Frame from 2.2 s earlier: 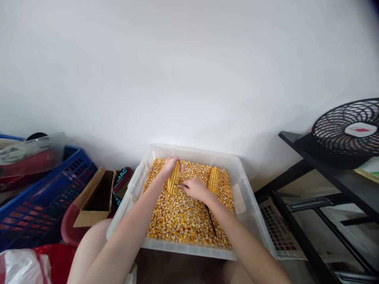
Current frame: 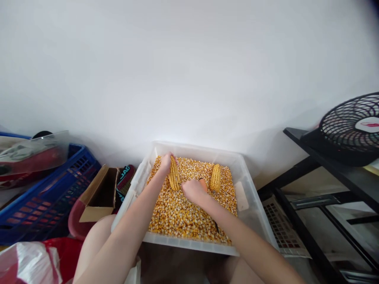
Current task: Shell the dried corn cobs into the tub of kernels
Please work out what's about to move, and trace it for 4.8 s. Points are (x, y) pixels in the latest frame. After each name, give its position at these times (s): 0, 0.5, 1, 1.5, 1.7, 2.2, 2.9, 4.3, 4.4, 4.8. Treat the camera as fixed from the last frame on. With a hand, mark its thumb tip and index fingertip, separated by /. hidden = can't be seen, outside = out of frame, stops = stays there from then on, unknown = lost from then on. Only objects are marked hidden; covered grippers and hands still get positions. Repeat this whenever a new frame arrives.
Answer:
dried yellow corn cob: (174, 174) (174, 175) (175, 175) (175, 175) (173, 176) (182, 182) (176, 176) (176, 177) (176, 176) (183, 181)
left hand: (172, 154)/(174, 157) (174, 155)/(178, 156) (176, 156)/(179, 157) (176, 156)/(179, 158) (175, 156)/(178, 158) (192, 164)/(193, 169) (177, 156)/(180, 158) (179, 157)/(182, 160) (180, 157)/(183, 161) (192, 163)/(194, 170)

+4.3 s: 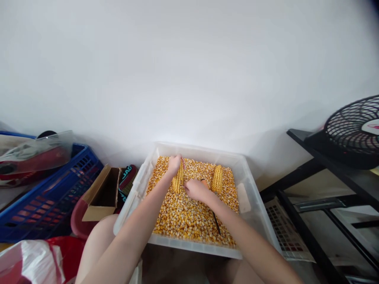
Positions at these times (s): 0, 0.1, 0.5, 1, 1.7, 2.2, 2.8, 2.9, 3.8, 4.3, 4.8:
dried yellow corn cob: (178, 177) (179, 177) (186, 181) (178, 176) (186, 183) (179, 177) (191, 182) (191, 183) (181, 168) stops
small green-handled screwdriver: hidden hidden hidden (188, 185) (189, 184) (189, 183) hidden hidden hidden hidden (209, 195)
left hand: (181, 157)/(185, 160) (183, 157)/(186, 161) (195, 164)/(197, 170) (179, 156)/(183, 159) (197, 164)/(197, 171) (182, 157)/(186, 161) (202, 169)/(201, 176) (202, 169)/(201, 176) (175, 148)/(177, 151) stops
right hand: (186, 188)/(186, 191) (186, 188)/(187, 191) (188, 190)/(191, 193) (188, 186)/(189, 190) (188, 191)/(190, 194) (188, 186)/(190, 190) (189, 191)/(190, 194) (188, 191)/(190, 194) (183, 175)/(181, 168) stops

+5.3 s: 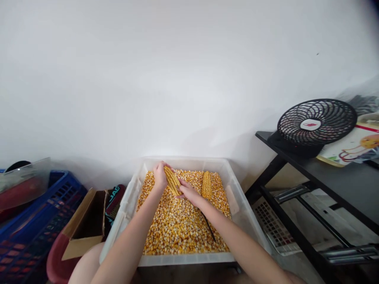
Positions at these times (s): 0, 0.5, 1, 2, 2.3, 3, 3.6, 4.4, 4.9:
dried yellow corn cob: (172, 181) (168, 178) (169, 179) (170, 178) (169, 177) (183, 170) (193, 178) (184, 181) (177, 182)
left hand: (166, 164)/(169, 166) (156, 163)/(158, 165) (156, 163)/(158, 165) (156, 164)/(158, 166) (154, 164)/(156, 166) (176, 171)/(178, 169) (192, 166)/(200, 169) (181, 166)/(189, 168) (175, 165)/(181, 172)
right hand: (178, 190)/(173, 179) (178, 186)/(174, 177) (178, 186)/(175, 176) (177, 182)/(177, 176) (179, 184)/(176, 174) (198, 166)/(197, 162) (196, 159)/(194, 155) (190, 164)/(183, 161) (186, 196)/(189, 192)

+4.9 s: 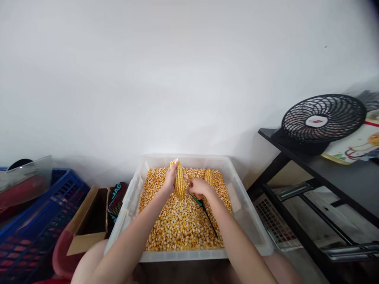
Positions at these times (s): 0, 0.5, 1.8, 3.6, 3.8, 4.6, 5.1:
dried yellow corn cob: (179, 179) (171, 173) (140, 163) hidden (178, 185) (179, 187) (179, 188)
small green-handled screwdriver: (197, 200) (196, 198) (156, 180) (189, 177) (188, 178) (189, 179) (192, 179)
left hand: (176, 162)/(182, 169) (161, 159)/(168, 163) (113, 158)/(127, 154) unknown
right hand: (188, 193)/(191, 189) (189, 188)/(188, 188) (158, 170)/(158, 173) (188, 177)/(187, 179) (187, 178)/(186, 180) (188, 177)/(190, 183) (190, 179)/(194, 187)

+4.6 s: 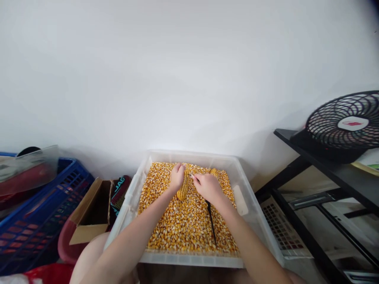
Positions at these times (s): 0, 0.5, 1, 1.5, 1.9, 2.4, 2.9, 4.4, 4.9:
dried yellow corn cob: (183, 185) (184, 187) (180, 183) (178, 183) (180, 185) (186, 178) (180, 184) (185, 185) (186, 190)
small green-handled screwdriver: (196, 179) (199, 180) (202, 177) (196, 178) (195, 180) (203, 182) (205, 166) (201, 172) (201, 171)
left hand: (184, 165)/(183, 171) (188, 167)/(187, 174) (186, 164)/(184, 171) (180, 162)/(180, 168) (183, 165)/(182, 171) (193, 172)/(191, 176) (184, 161)/(188, 170) (188, 162)/(194, 171) unknown
right hand: (194, 177)/(195, 182) (196, 178)/(200, 187) (197, 177)/(202, 186) (191, 177)/(193, 184) (192, 178)/(193, 186) (198, 183)/(204, 191) (203, 168)/(202, 175) (191, 176)/(198, 175) (192, 174)/(199, 175)

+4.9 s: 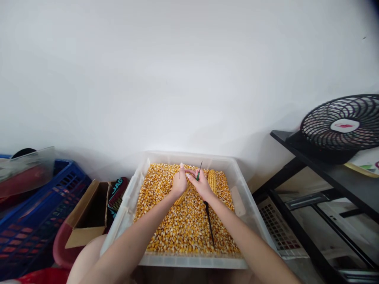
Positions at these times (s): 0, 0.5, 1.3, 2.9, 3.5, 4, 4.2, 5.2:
dried yellow corn cob: (184, 192) (184, 192) (189, 185) (187, 189) (187, 190) (186, 190) (186, 190) (192, 184)

